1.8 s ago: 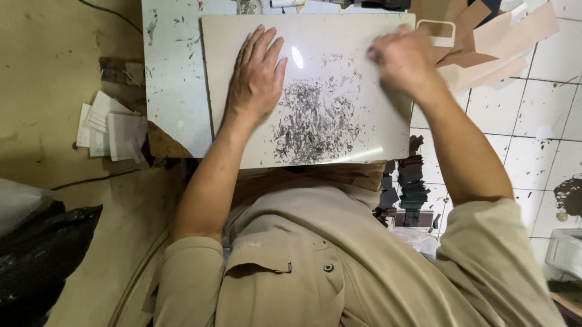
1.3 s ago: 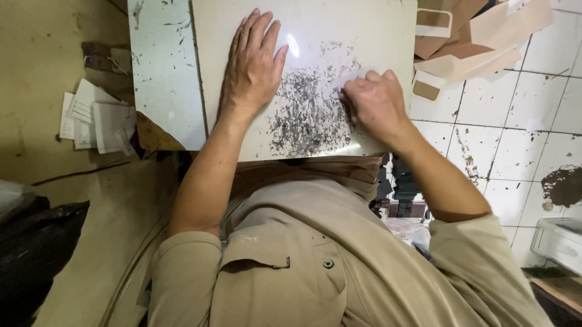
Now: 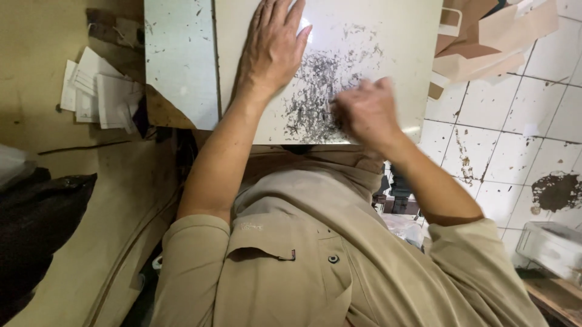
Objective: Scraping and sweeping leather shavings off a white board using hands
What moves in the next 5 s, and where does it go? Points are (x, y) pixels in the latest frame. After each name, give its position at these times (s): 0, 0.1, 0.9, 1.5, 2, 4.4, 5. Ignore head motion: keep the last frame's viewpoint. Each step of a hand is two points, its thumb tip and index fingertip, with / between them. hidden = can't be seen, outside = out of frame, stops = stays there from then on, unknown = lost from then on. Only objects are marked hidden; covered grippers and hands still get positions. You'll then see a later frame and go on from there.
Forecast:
small dark scraper: (335, 105) (349, 87) (313, 66) (310, 74) (318, 30) (334, 101) (342, 95)
left hand: (310, 29)/outside (310, 28)/outside (283, 25)/outside (281, 28)/outside (285, 25)/outside unknown
right hand: (328, 102)/(346, 112) (337, 96)/(351, 103) (326, 49)/(332, 56) (326, 62)/(328, 80) (321, 31)/(331, 45) (328, 98)/(350, 112) (330, 94)/(348, 111)

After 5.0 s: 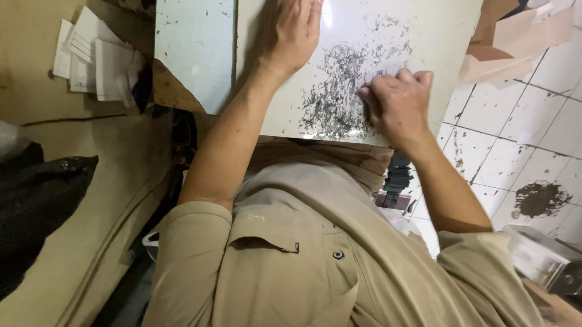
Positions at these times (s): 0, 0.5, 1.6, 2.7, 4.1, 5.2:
small dark scraper: (363, 91) (329, 113) (398, 110) (375, 118) (429, 102) (388, 106)
right hand: (351, 89)/(367, 108) (330, 115)/(337, 116) (387, 118)/(390, 132) (376, 122)/(383, 136) (416, 107)/(412, 121) (389, 105)/(391, 114)

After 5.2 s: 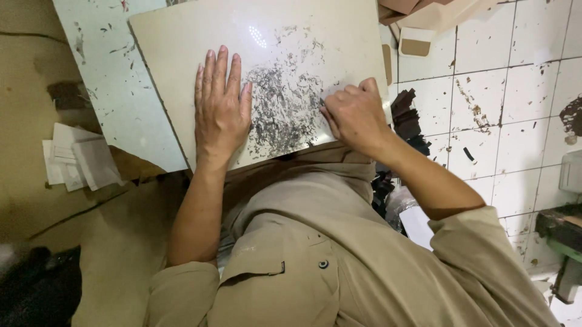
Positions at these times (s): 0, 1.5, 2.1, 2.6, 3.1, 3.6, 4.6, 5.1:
small dark scraper: (323, 105) (315, 33) (312, 43) (306, 13) (317, 1) (302, 32) (332, 19) (312, 39)
right hand: (322, 105)/(331, 110) (315, 37)/(326, 42) (319, 43)/(329, 46) (309, 13)/(323, 19) (322, 14)/(322, 17) (309, 24)/(321, 29) (321, 35)/(333, 36) (309, 40)/(332, 44)

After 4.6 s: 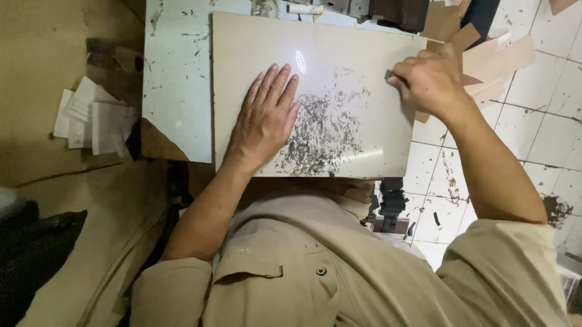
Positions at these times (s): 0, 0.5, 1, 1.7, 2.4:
small dark scraper: (389, 75) (365, 85) (360, 88) (327, 104) hidden
left hand: (299, 109)/(296, 76) (299, 108)/(296, 76) (299, 108)/(297, 75) (300, 108)/(297, 75) (359, 193)/(375, 173)
right hand: (375, 85)/(383, 89) (363, 86)/(380, 95) (356, 91)/(368, 98) (334, 110)/(337, 116) (431, 129)/(431, 123)

